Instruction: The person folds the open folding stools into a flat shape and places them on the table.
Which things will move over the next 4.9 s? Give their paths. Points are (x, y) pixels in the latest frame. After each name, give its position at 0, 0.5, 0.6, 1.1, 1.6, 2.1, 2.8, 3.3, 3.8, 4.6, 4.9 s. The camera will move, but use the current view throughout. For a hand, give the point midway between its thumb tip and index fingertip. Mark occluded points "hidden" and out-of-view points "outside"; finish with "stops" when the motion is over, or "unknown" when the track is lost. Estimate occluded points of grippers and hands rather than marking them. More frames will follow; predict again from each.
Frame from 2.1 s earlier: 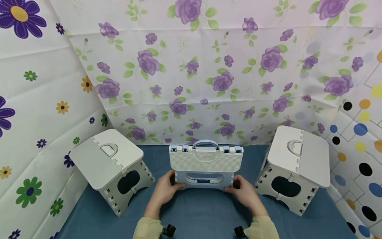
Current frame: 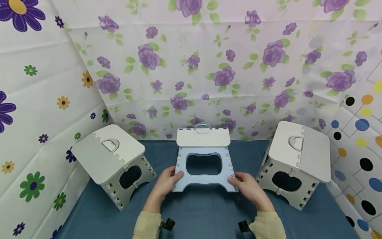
blue and white folding stool: (204, 159) (204, 164) (204, 165) (204, 166) (204, 167) (202, 168) stops
left hand: (181, 168) (181, 170) (181, 169) (181, 172) (181, 172) (179, 173) (178, 174) stops
right hand: (225, 175) (225, 177) (225, 177) (225, 181) (225, 182) (223, 183) (222, 185) (222, 184) (222, 181) stops

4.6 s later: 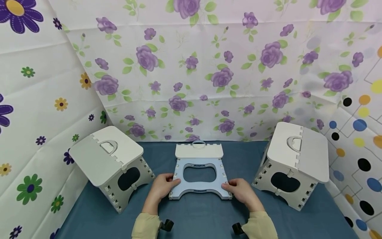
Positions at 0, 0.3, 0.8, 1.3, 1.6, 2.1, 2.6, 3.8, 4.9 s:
left hand: (176, 175) (175, 176) (175, 176) (174, 175) (173, 170) (172, 162) (173, 162) (176, 164) (186, 165)
right hand: (221, 182) (221, 181) (222, 180) (222, 179) (225, 174) (243, 167) (258, 176) (306, 183) (292, 183)

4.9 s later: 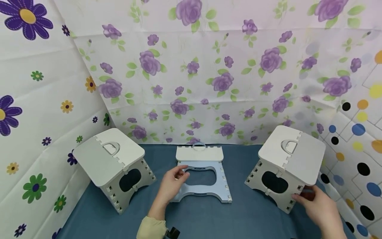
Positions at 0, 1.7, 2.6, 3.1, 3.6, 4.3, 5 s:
grey and white folding stool: (286, 166) (275, 160) (276, 161) (276, 164) stops
left hand: (187, 167) (224, 179) (228, 180) (232, 181) (239, 184) (243, 185) (243, 187)

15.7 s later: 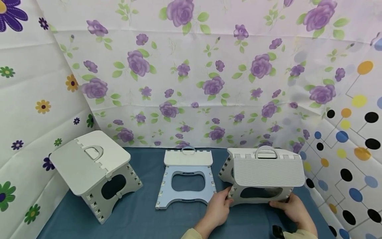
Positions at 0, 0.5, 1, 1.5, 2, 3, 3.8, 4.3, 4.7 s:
left hand: (231, 192) (232, 192) (232, 193) (232, 192) (231, 195) (228, 193) (227, 191) (226, 187) (226, 184)

